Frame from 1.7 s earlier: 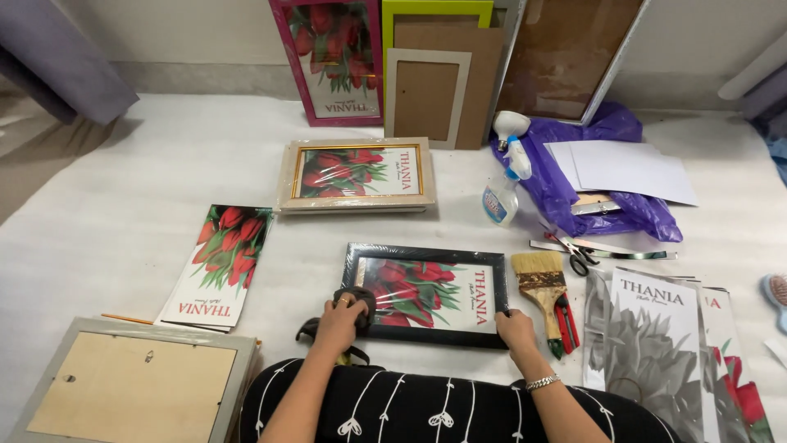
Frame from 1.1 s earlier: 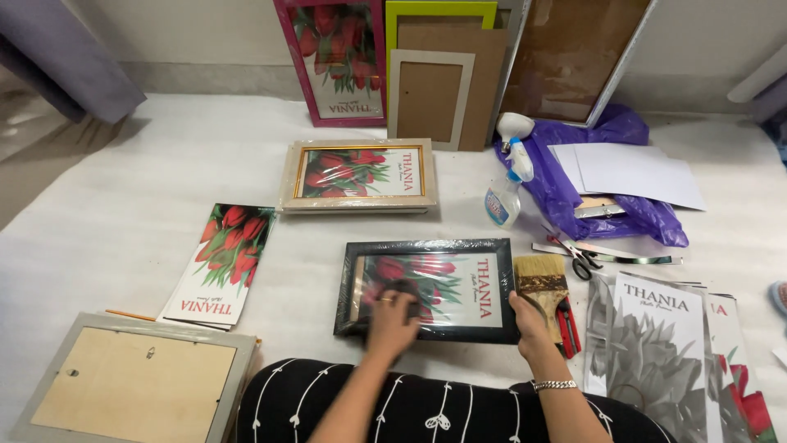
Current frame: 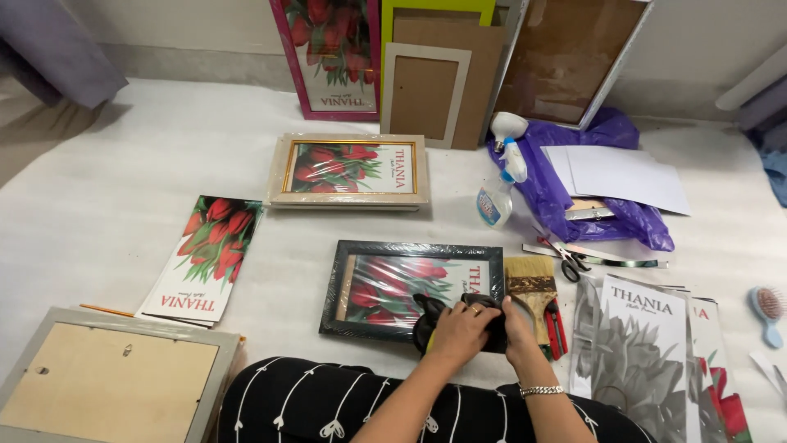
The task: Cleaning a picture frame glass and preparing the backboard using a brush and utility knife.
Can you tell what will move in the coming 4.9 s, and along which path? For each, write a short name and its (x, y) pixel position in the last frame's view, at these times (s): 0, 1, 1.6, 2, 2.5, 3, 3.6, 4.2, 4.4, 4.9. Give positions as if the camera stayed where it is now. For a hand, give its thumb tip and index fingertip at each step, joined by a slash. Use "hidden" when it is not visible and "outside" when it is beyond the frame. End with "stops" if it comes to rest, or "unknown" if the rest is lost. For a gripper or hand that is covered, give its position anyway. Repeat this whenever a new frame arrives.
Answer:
black and yellow cleaning cloth: (453, 322) (364, 302) (347, 304) (325, 325) (338, 292) (345, 305) (383, 314) (406, 316) (412, 287) (429, 317)
left hand: (483, 331)/(495, 310) (392, 270)/(381, 256) (377, 269)/(364, 254) (351, 313)/(344, 296) (362, 264)/(357, 248) (372, 296)/(375, 277) (417, 317)/(421, 298) (444, 325)/(452, 310) (448, 277)/(451, 261) (461, 323)/(474, 309)

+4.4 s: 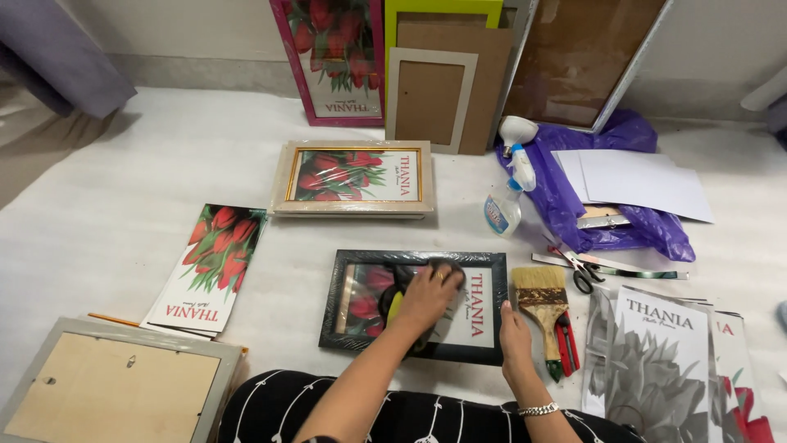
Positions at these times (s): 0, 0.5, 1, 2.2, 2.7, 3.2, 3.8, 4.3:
black and yellow cleaning cloth: (416, 300) (433, 332) (441, 318) (307, 337) (444, 335) (336, 333) (363, 328) (432, 322)
left hand: (453, 290)/(456, 274) (466, 339)/(480, 324) (480, 313)/(482, 296) (334, 337)/(339, 324) (479, 335)/(491, 328) (372, 316)/(372, 301) (398, 309)/(399, 294) (473, 307)/(471, 287)

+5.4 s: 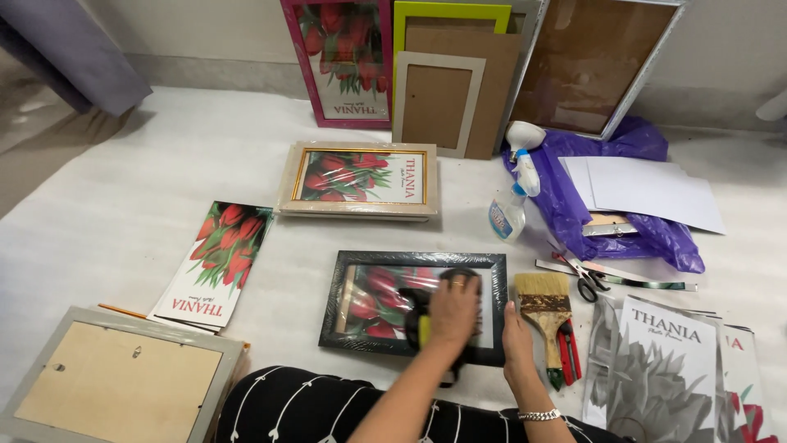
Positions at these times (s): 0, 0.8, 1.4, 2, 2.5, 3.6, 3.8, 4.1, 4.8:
black and yellow cleaning cloth: (439, 315) (391, 311) (443, 351) (438, 321) (422, 297) (372, 336) (371, 316) (371, 309) (348, 308)
left hand: (472, 296)/(473, 275) (420, 274)/(410, 265) (481, 356)/(490, 334) (474, 317)/(483, 304) (455, 280)/(460, 264) (407, 342)/(417, 326) (405, 305)/(410, 290) (402, 291)/(405, 275) (378, 284)/(379, 268)

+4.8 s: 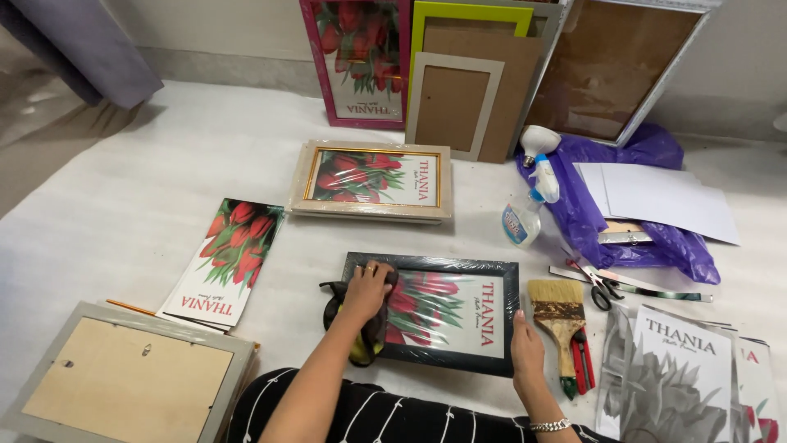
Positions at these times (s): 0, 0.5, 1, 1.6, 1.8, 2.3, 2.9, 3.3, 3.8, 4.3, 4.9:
black and yellow cleaning cloth: (357, 310) (333, 323) (320, 338) (361, 295) (381, 299) (400, 300) (435, 294) (337, 306) (476, 301) (334, 309) (482, 308)
left hand: (386, 286)/(389, 270) (363, 304)/(365, 286) (352, 338)/(351, 312) (390, 268)/(384, 249) (411, 283)/(409, 256) (426, 276)/(415, 251) (463, 283)/(475, 259) (357, 273)/(340, 260) (509, 290)/(516, 264) (353, 281)/(347, 262) (516, 298)/(525, 275)
right hand: (521, 313)/(511, 323) (520, 314)/(514, 322) (517, 312)/(511, 319) (516, 312)/(505, 326) (517, 314)/(507, 325) (515, 313)/(507, 323) (525, 314)/(509, 324) (522, 311)/(513, 321) (519, 314)/(507, 323) (519, 311)/(513, 319) (541, 316)/(520, 324)

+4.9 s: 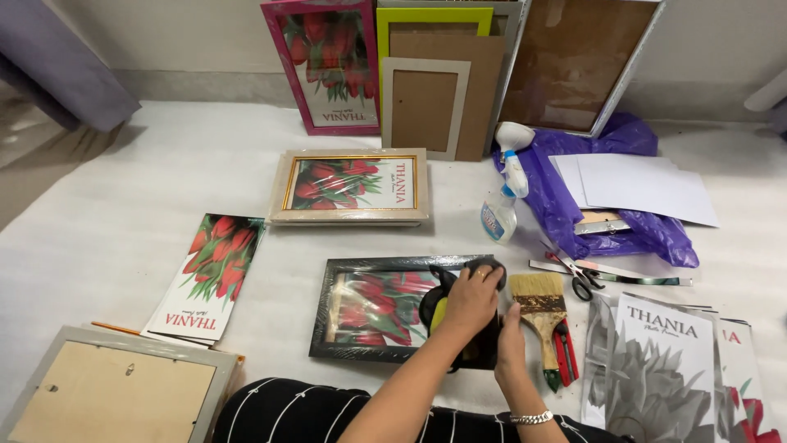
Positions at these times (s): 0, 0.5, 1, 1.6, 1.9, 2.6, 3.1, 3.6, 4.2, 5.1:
black and yellow cleaning cloth: (460, 303) (458, 337) (449, 349) (457, 319) (417, 351) (438, 360) (384, 355) (361, 356) (358, 357) (310, 314)
left hand: (492, 290)/(500, 268) (494, 317)/(498, 293) (483, 351)/(492, 324) (491, 303)/(497, 285) (450, 367)/(468, 351) (481, 372)/(491, 366) (412, 365)/(432, 353) (389, 363)/(409, 351) (388, 363)/(409, 352) (330, 291)/(336, 273)
right hand: (518, 307)/(501, 316) (523, 306)/(492, 311) (523, 309)/(486, 320) (523, 309)/(487, 325) (525, 312)/(486, 319) stops

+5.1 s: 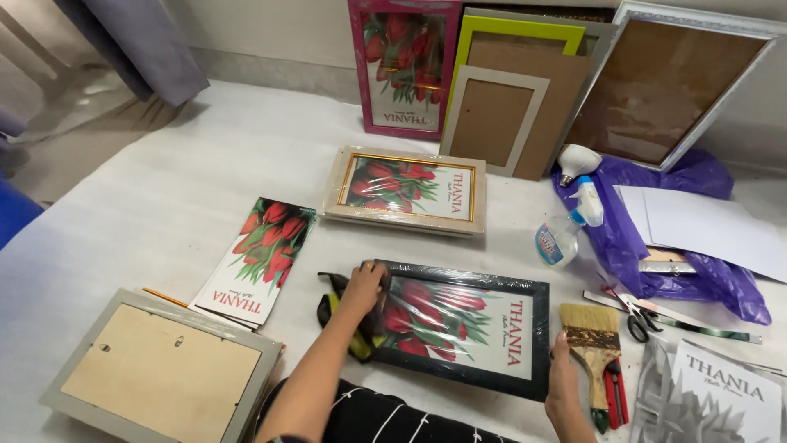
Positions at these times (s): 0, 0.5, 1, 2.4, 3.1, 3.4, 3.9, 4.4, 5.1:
black and yellow cleaning cloth: (353, 310) (346, 319) (328, 343) (449, 347) (487, 355) (499, 340) (506, 372) (440, 312) (494, 360)
left hand: (374, 291)/(383, 274) (368, 298)/(379, 280) (356, 350)/(371, 334) (491, 364)/(505, 342) (533, 362)/(542, 335) (543, 336)/(554, 312) (553, 387)/(565, 362) (470, 286)/(472, 258) (539, 351)/(543, 324)
right hand: (566, 336)/(539, 346) (565, 336)/(541, 342) (561, 334)/(541, 344) (561, 335)/(537, 347) (573, 339)/(533, 347) (575, 343)/(542, 346) (578, 347)/(553, 346) stops

